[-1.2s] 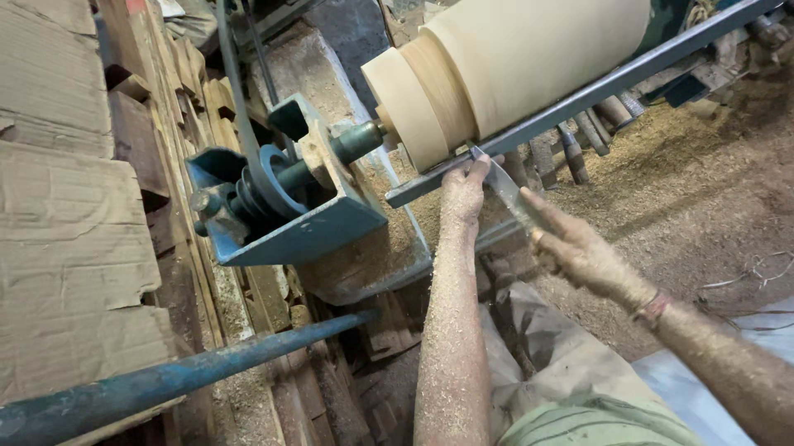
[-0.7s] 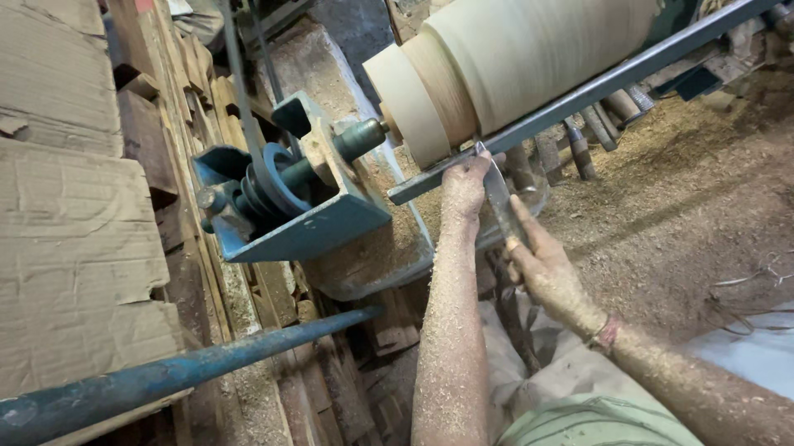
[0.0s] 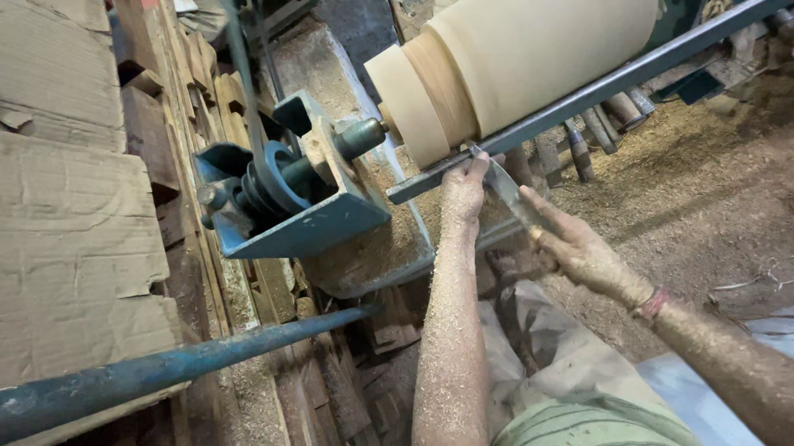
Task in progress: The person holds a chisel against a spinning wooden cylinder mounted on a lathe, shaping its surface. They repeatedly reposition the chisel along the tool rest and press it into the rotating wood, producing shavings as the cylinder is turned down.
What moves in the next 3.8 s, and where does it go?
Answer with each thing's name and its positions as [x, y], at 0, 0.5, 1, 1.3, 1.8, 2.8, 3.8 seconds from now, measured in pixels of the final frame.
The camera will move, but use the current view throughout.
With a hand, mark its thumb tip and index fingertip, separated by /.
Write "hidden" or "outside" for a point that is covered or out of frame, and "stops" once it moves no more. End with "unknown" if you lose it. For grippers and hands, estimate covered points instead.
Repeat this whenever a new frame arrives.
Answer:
flat steel chisel: [517, 206] [523, 188] [496, 211] [482, 220] [511, 200] [495, 204] [505, 200]
left hand: [483, 155]/[495, 154] [478, 154]/[495, 155] [469, 162]/[484, 166] [466, 160]/[477, 165] [467, 160]/[482, 161] [470, 149]/[481, 156] [468, 146]/[476, 147]
right hand: [531, 237]/[526, 189] [549, 215]/[526, 172] [511, 244]/[510, 200] [492, 251]/[501, 203] [531, 228]/[523, 181] [508, 245]/[507, 195] [522, 236]/[515, 189]

